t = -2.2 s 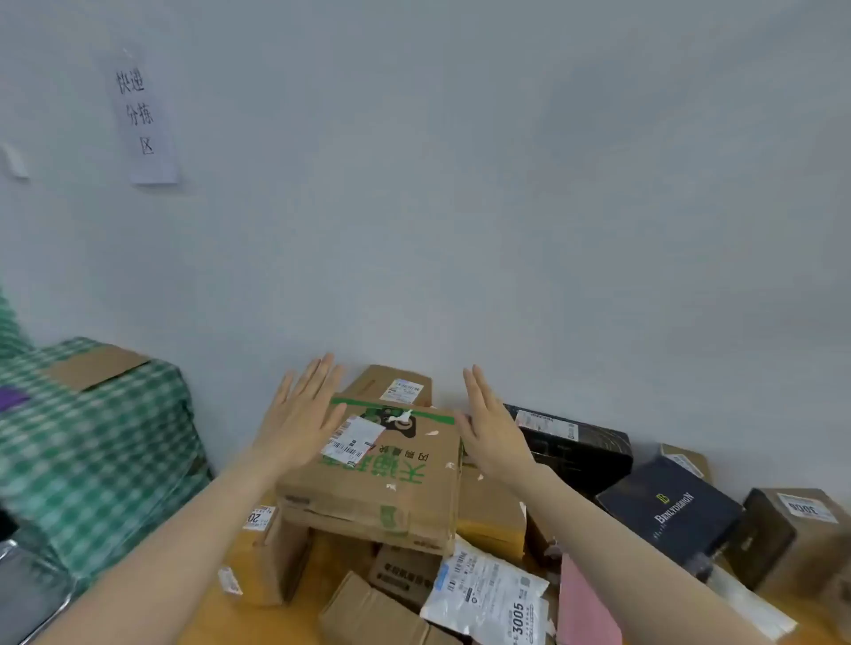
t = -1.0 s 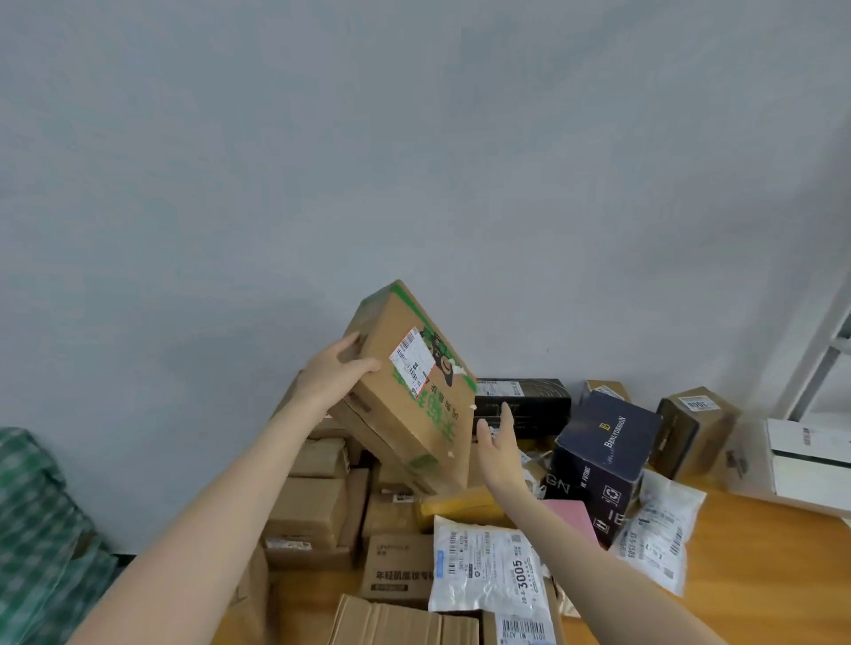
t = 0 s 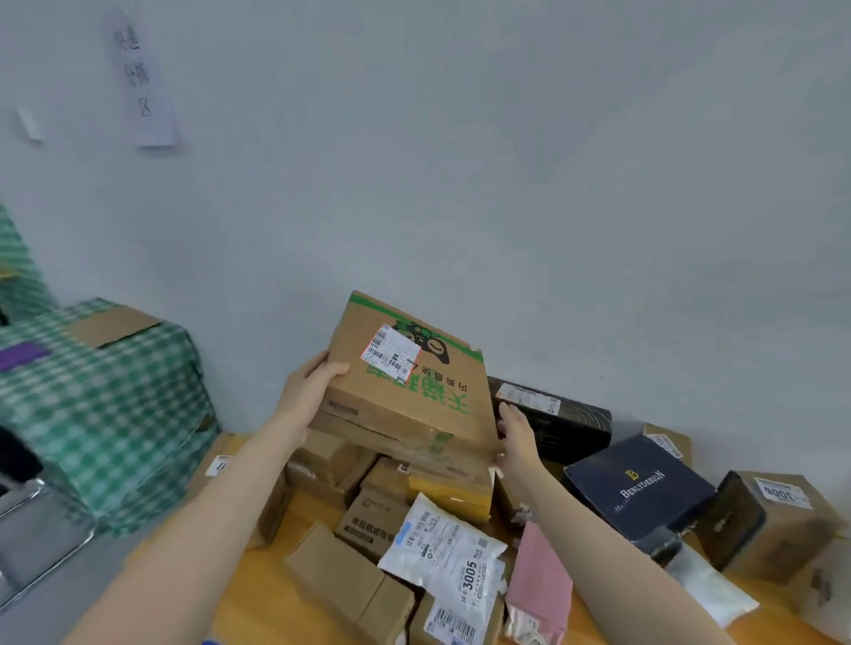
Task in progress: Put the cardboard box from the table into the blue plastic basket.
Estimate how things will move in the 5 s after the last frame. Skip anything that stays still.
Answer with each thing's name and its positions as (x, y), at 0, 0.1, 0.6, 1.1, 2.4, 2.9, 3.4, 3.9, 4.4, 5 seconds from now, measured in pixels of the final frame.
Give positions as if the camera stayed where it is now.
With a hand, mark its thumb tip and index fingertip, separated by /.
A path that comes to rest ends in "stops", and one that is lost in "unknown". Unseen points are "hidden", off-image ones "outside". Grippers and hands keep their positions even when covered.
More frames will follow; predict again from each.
large cardboard box with green print: (406, 383) (395, 387) (432, 393) (397, 398) outside outside outside outside outside outside
left hand: (351, 363)/(348, 349) (367, 366)/(351, 334) (392, 353)/(389, 317) (317, 393)/(311, 384) outside outside outside outside outside outside
right hand: (498, 405)/(508, 402) (483, 412)/(500, 392) (503, 404)/(512, 384) (468, 423)/(462, 425) outside outside outside outside outside outside

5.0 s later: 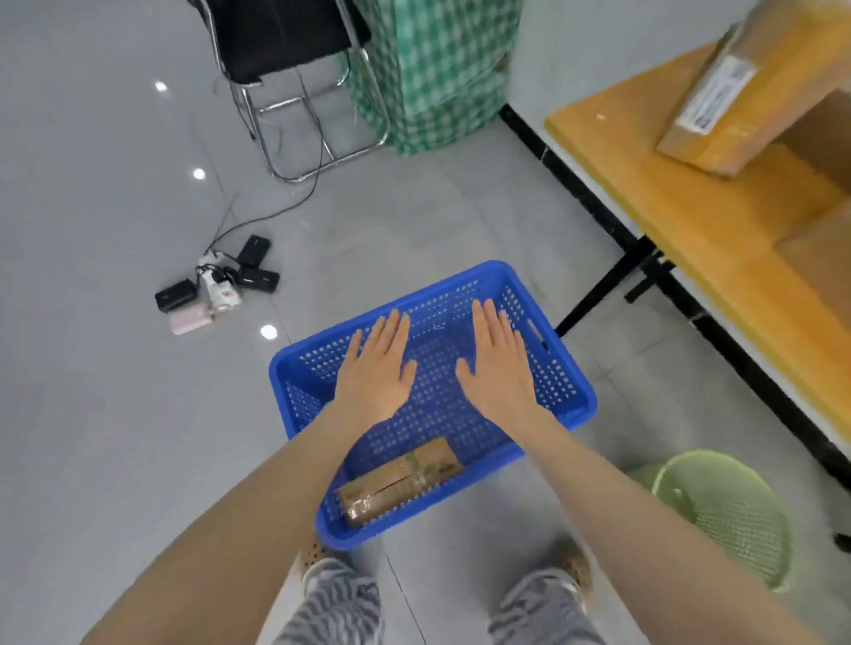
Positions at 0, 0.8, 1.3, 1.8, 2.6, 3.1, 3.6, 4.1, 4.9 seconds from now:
small oblong cardboard box with label over its seam: (822, 259) (822, 259) outside (847, 323) outside (646, 402) (458, 342) (393, 408) (381, 426)
left hand: (411, 351)/(399, 306) outside outside outside outside (639, 404)/(652, 296) (322, 321)/(346, 297) (319, 419)/(348, 380) (339, 416)/(355, 397)
right hand: (461, 354)/(482, 298) outside outside outside outside outside (345, 379)/(431, 392) (326, 449)/(365, 430) (343, 438)/(358, 437)

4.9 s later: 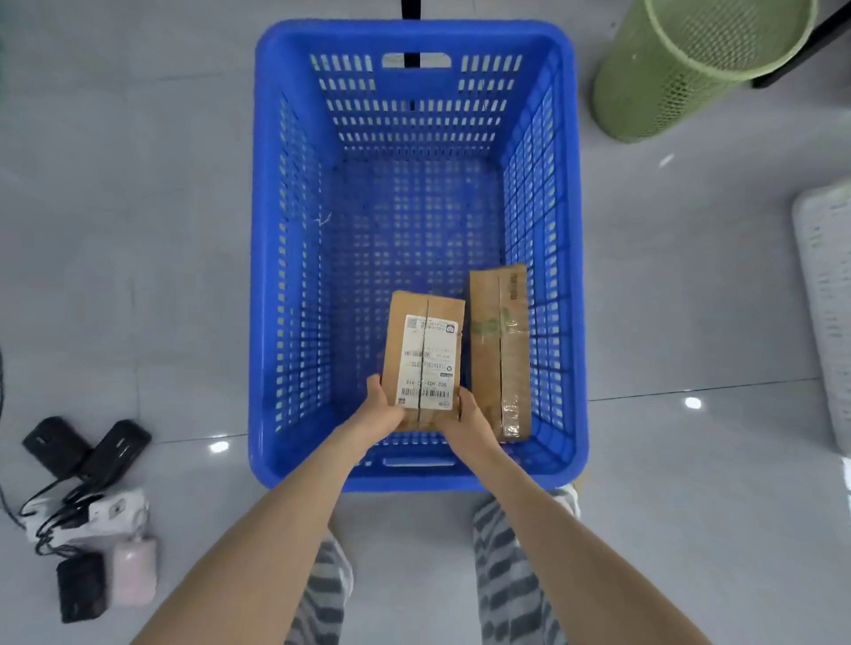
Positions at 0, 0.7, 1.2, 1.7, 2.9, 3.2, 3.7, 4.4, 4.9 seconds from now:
small oblong cardboard box with label over its seam: (424, 359) (438, 370) (438, 367) (434, 372) hidden hidden hidden hidden hidden
left hand: (407, 410)/(385, 378) (425, 418)/(409, 392) (434, 432)/(435, 395) (424, 359)/(412, 318) unknown
right hand: (441, 413)/(444, 393) (430, 419)/(473, 388) (436, 428)/(455, 394) (442, 365)/(455, 322) unknown

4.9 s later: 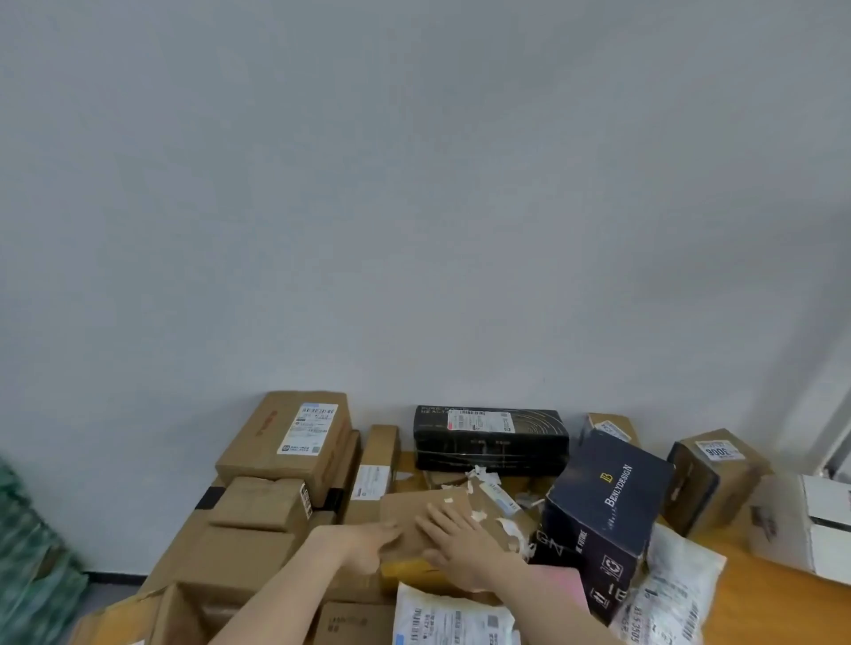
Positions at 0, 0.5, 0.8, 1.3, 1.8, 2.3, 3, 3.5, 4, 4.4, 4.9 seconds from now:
small cardboard box with yellow tape: (420, 532) (426, 538) (430, 535) (420, 457) (412, 435) (403, 444) (423, 458) (428, 474) (393, 500) outside outside
left hand: (371, 556)/(402, 523) (373, 516)/(390, 509) (392, 522)/(376, 526) (416, 464)/(383, 438) (416, 433)/(370, 419) (403, 431)/(368, 440) (413, 461)/(374, 426) (401, 516)/(425, 453) (348, 507)/(364, 495) outside outside
right hand: (418, 538)/(423, 510) (452, 499)/(445, 496) (480, 498)/(486, 499) (464, 480)/(483, 463) (432, 498)/(447, 464) (457, 482)/(470, 457) (455, 472)/(486, 468) (444, 428)/(438, 461) (407, 512)/(435, 479) outside/(468, 638) outside

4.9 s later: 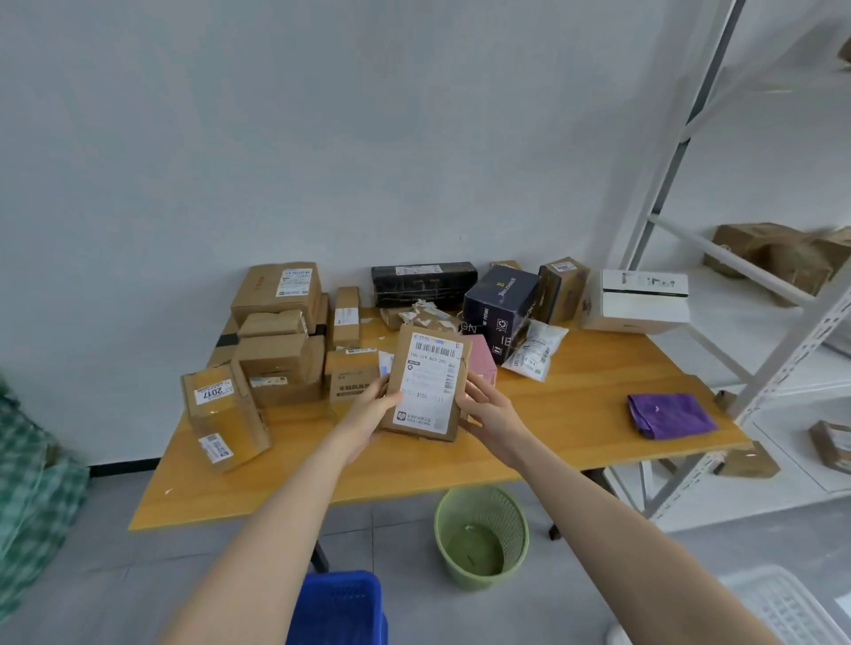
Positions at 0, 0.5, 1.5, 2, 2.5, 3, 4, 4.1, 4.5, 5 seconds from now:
small cardboard box with yellow tape: (427, 382) (485, 568) outside outside outside outside outside outside outside outside
left hand: (403, 394)/(401, 373) (431, 543)/(415, 502) outside outside outside outside outside outside outside outside
right hand: (455, 402)/(457, 371) (499, 548)/(495, 498) outside outside outside outside outside outside outside outside

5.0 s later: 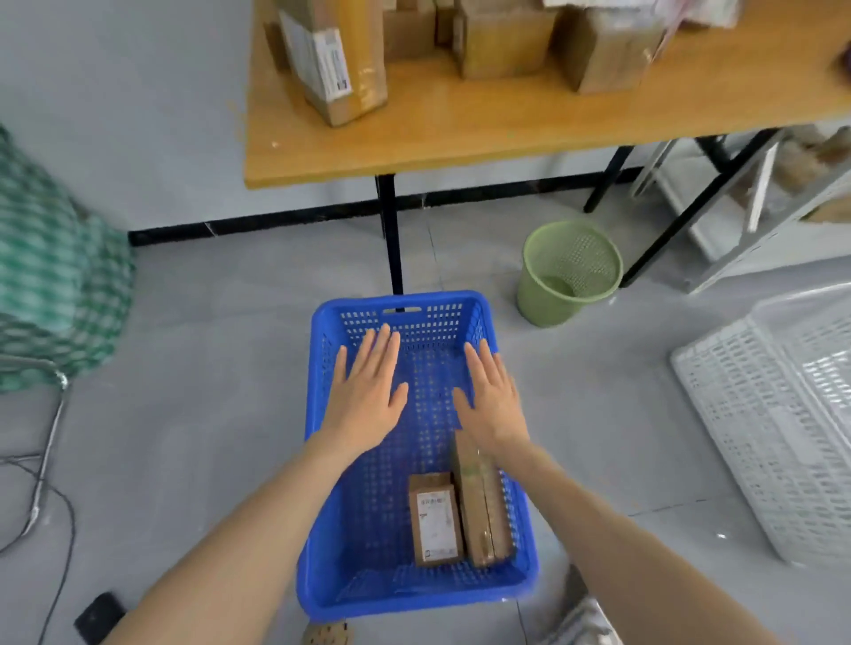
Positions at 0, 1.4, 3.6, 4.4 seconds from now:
left hand: (402, 373)/(389, 322) outside unknown
right hand: (455, 382)/(471, 336) outside unknown

